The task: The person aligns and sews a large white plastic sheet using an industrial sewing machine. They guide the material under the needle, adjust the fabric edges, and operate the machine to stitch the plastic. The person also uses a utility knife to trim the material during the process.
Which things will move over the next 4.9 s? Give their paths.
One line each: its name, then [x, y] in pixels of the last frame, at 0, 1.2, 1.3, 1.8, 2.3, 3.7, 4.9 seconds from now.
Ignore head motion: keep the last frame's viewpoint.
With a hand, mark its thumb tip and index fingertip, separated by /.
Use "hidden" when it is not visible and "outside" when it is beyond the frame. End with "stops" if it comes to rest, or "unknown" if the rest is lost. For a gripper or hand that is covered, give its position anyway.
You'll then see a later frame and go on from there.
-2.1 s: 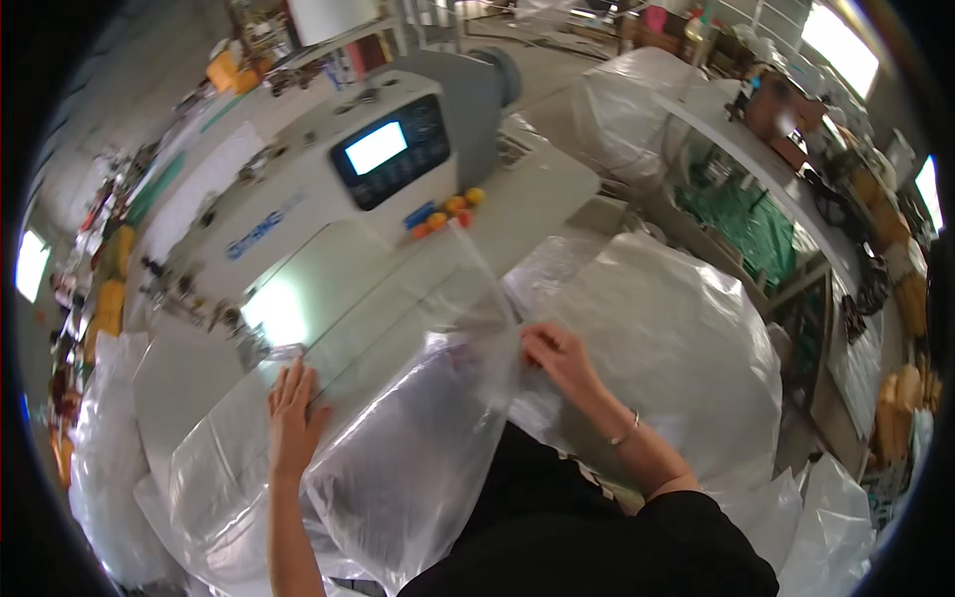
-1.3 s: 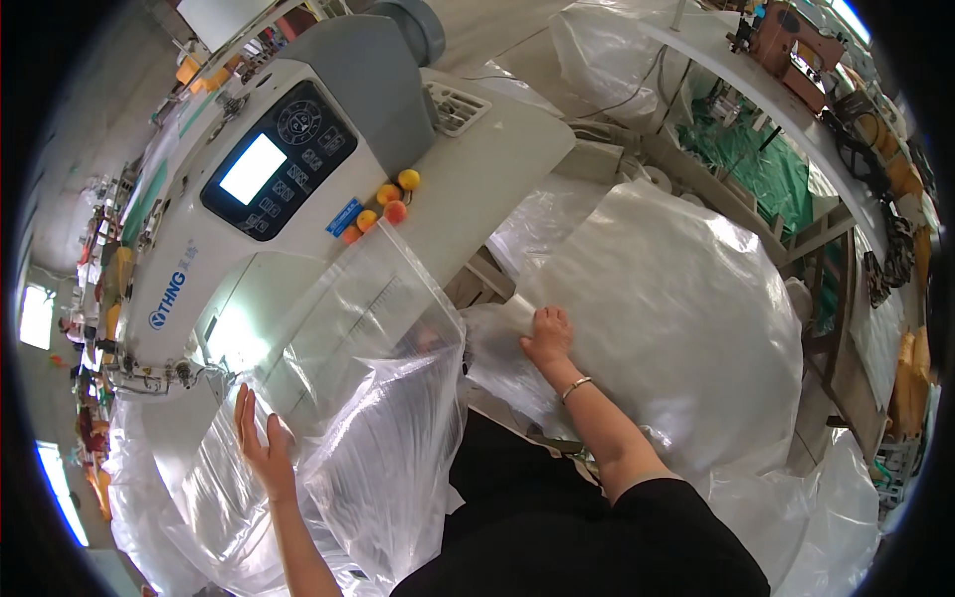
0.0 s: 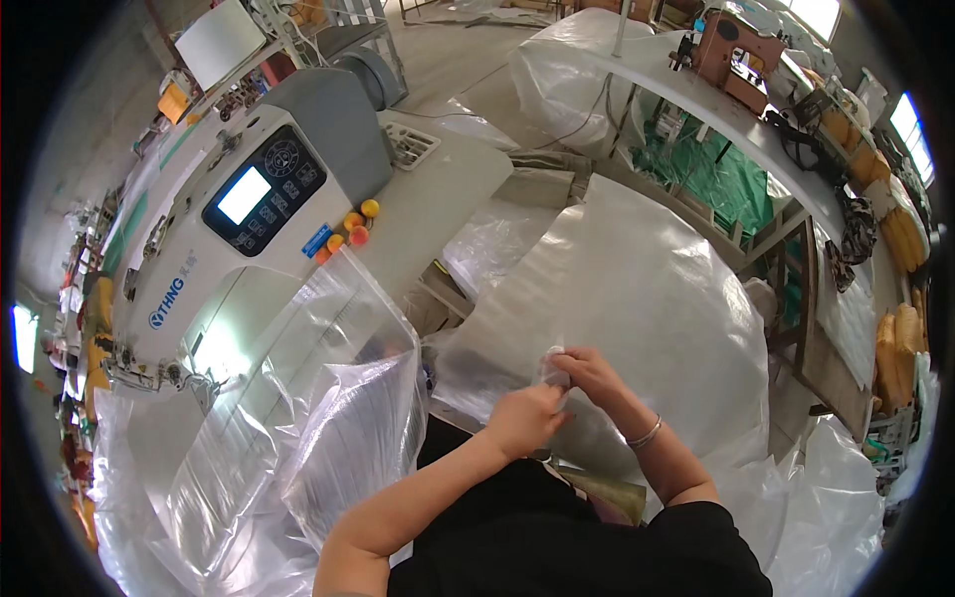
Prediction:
large translucent plastic sheet: [298, 433] [298, 433] [298, 433] [298, 433] [298, 433] [298, 433] [322, 458]
round translucent plastic panel: [627, 328] [627, 337] [622, 355] [599, 394] [542, 425] [245, 555] [265, 485]
left hand: [560, 411]/[561, 384] [524, 328]/[499, 315] [549, 366]/[529, 348] [558, 495]/[567, 492] [526, 556]/[530, 535] outside [274, 466]/[249, 439]
right hand: [551, 357]/[544, 363] [522, 463]/[535, 456] [480, 519]/[492, 505] [569, 388]/[567, 334] [612, 337]/[623, 330] [285, 448]/[284, 405] [355, 304]/[375, 261]

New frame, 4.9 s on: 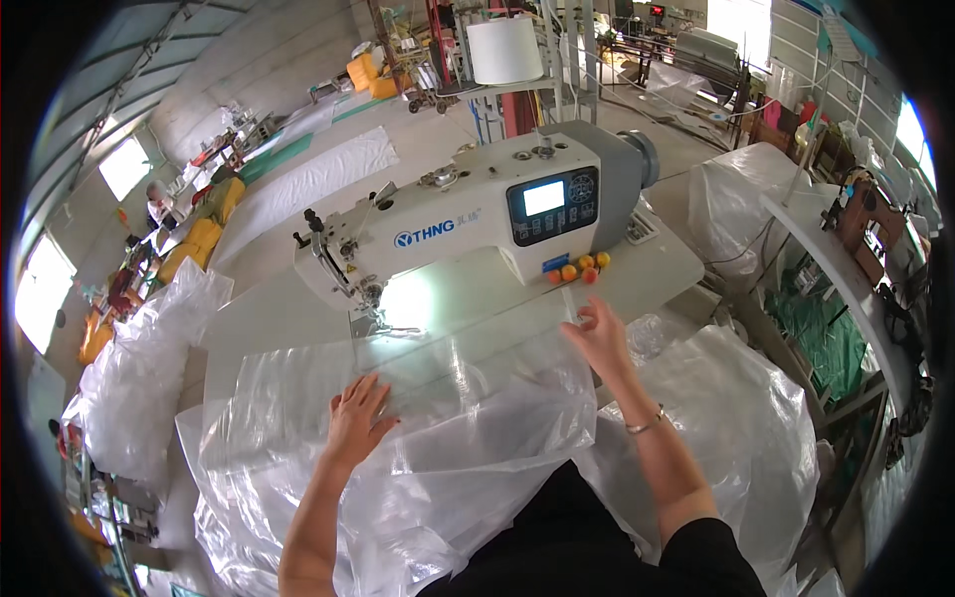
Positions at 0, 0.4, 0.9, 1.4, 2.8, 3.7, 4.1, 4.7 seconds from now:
large translucent plastic sheet: [418, 440] [416, 442] [405, 446] [397, 449] [318, 511] [292, 491] [288, 495] [281, 515]
round translucent plastic panel: [403, 433] [408, 435] [399, 439] [394, 440] [314, 505] [284, 488] [276, 495] [274, 513]
left hand: [396, 422]/[385, 388] [392, 423]/[380, 389] [367, 428]/[351, 398] [364, 429]/[344, 402] [319, 407]/[305, 364] [223, 316]/[219, 322] [233, 320]/[226, 330] [200, 344]/[194, 342]
right hand: [562, 326]/[587, 301] [550, 339]/[551, 314] [529, 305]/[544, 291] [537, 312]/[547, 291] [357, 369]/[365, 369] [392, 455]/[400, 446] [293, 513]/[321, 491] [311, 473]/[324, 406]

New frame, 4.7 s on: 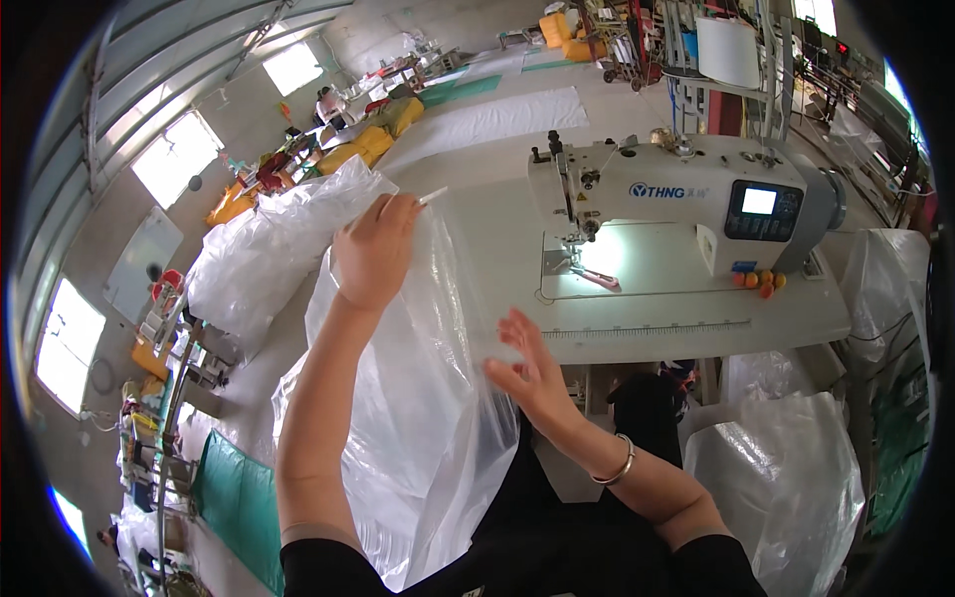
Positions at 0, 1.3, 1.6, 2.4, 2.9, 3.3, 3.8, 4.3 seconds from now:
large translucent plastic sheet: [403, 403] [437, 400] [454, 404] [466, 402] stops
round translucent plastic panel: [418, 396] [459, 394] [482, 406] stops
left hand: [414, 209]/[408, 205] [486, 244]/[483, 246] [559, 282]/[553, 287] [572, 276]/[562, 285] [564, 270]/[556, 279] [569, 282]/[559, 291] [577, 287]/[567, 297] [563, 276]/[561, 287]
right hand: [478, 369]/[511, 312] [536, 447]/[527, 448] [606, 407]/[614, 401] [582, 346]/[583, 356] [601, 345]/[610, 346] [593, 373]/[599, 360] [582, 317]/[587, 294] [588, 366]/[589, 338]

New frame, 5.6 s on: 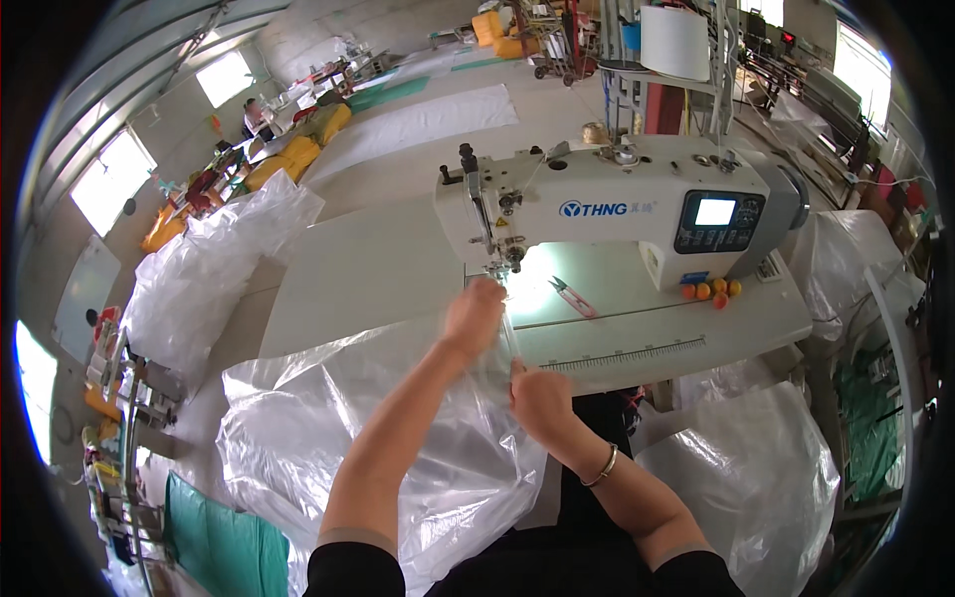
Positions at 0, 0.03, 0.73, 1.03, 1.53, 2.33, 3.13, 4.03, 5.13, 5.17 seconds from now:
large translucent plastic sheet: [373, 440] [373, 441] [361, 421] [360, 415] [362, 413] [376, 432] [365, 485] [363, 510] [361, 480] [367, 473]
round translucent plastic panel: [410, 448] [410, 448] [391, 428] [389, 421] [391, 420] [398, 425] [377, 470] [375, 495] [382, 469] [388, 463]
left hand: [504, 310]/[498, 305] [506, 317]/[499, 310] [513, 344]/[504, 307] [510, 339]/[502, 302] [511, 334]/[503, 302] [492, 361]/[475, 323] [484, 572]/[461, 518] [447, 566]/[458, 537] [516, 561]/[506, 560] [516, 562]/[506, 561]
right hand: [515, 390]/[519, 375] [515, 389]/[518, 375] [515, 301]/[508, 296] [525, 270]/[525, 274] [529, 254]/[529, 263] [545, 383]/[547, 392] outside [482, 576]/[477, 573] [459, 470]/[455, 470] [464, 474]/[460, 474]

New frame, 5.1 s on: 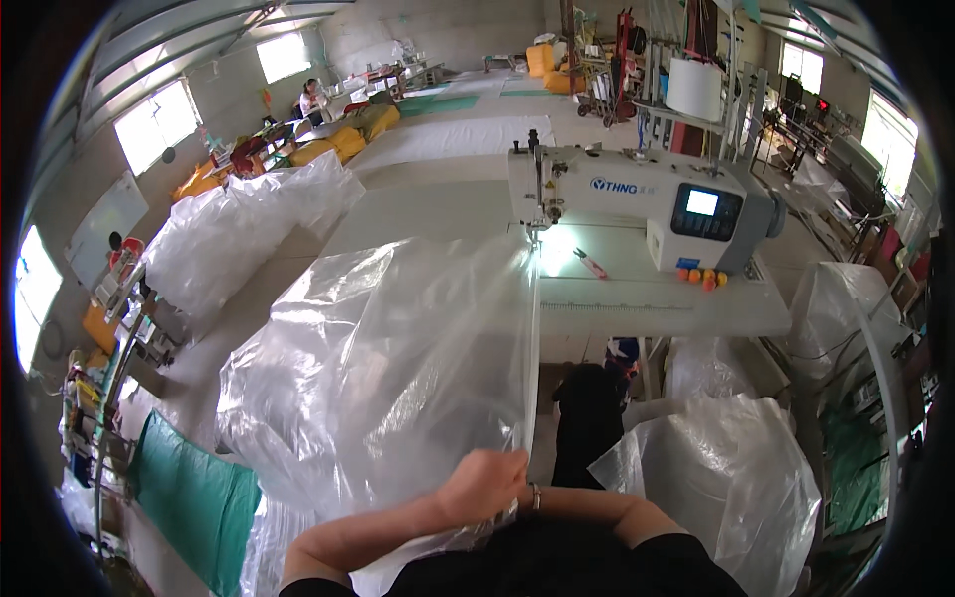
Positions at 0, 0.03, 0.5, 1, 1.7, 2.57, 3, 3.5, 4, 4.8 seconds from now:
large translucent plastic sheet: [388, 381] [393, 378] [385, 377] [398, 348] [408, 309] [406, 324] [401, 342] [401, 346] [402, 333] [394, 318]
round translucent plastic panel: [410, 373] [416, 371] [406, 363] [412, 335] [429, 293] [429, 308] [425, 325] [425, 328] [425, 314] [421, 301]
left hand: [523, 468]/[513, 469] [521, 473]/[511, 473] [522, 485]/[514, 483] [469, 417]/[452, 389] [390, 304]/[391, 300] [496, 447]/[508, 423] [483, 420]/[479, 418] [492, 435]/[497, 438] [524, 447]/[522, 445] [508, 412]/[508, 408]
right hand: [474, 398]/[468, 401] [477, 405]/[472, 408] [543, 317]/[550, 313] [534, 370]/[538, 342] [531, 296]/[534, 294] [510, 369]/[508, 361] [470, 481]/[467, 485] [484, 486]/[499, 486] [498, 403]/[495, 399] [530, 311]/[540, 289]

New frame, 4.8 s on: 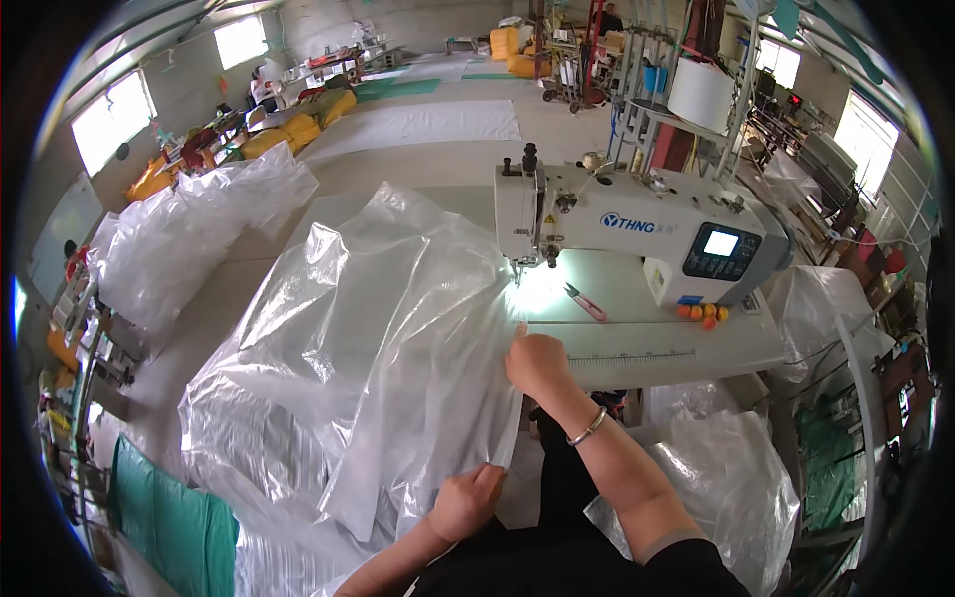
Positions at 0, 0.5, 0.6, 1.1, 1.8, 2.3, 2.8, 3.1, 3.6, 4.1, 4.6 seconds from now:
large translucent plastic sheet: [358, 373] [361, 361] [360, 366] [372, 378] [372, 352] [367, 362] [364, 355] [363, 348] [366, 348] [393, 349] [388, 392]
round translucent plastic panel: [388, 351] [384, 333] [383, 337] [389, 348] [389, 325] [384, 334] [380, 328] [380, 322] [384, 321] [412, 322] [405, 380]
left hand: [500, 481]/[500, 477] [519, 401]/[514, 401] [537, 396]/[532, 397] [530, 384]/[534, 368] [507, 330]/[512, 304] [513, 368]/[533, 349] [497, 348]/[513, 335] [500, 324]/[515, 312] [497, 314]/[512, 300] [368, 220]/[392, 199] [358, 356]/[369, 345]
right hand: [514, 353]/[524, 325] [521, 324]/[525, 314] [524, 322]/[528, 314] [536, 419]/[540, 383] [520, 354]/[518, 336] [540, 368]/[539, 340] [518, 368]/[521, 337] [519, 343]/[523, 313] [517, 325]/[520, 306] [520, 329]/[522, 304] [544, 316]/[544, 310]

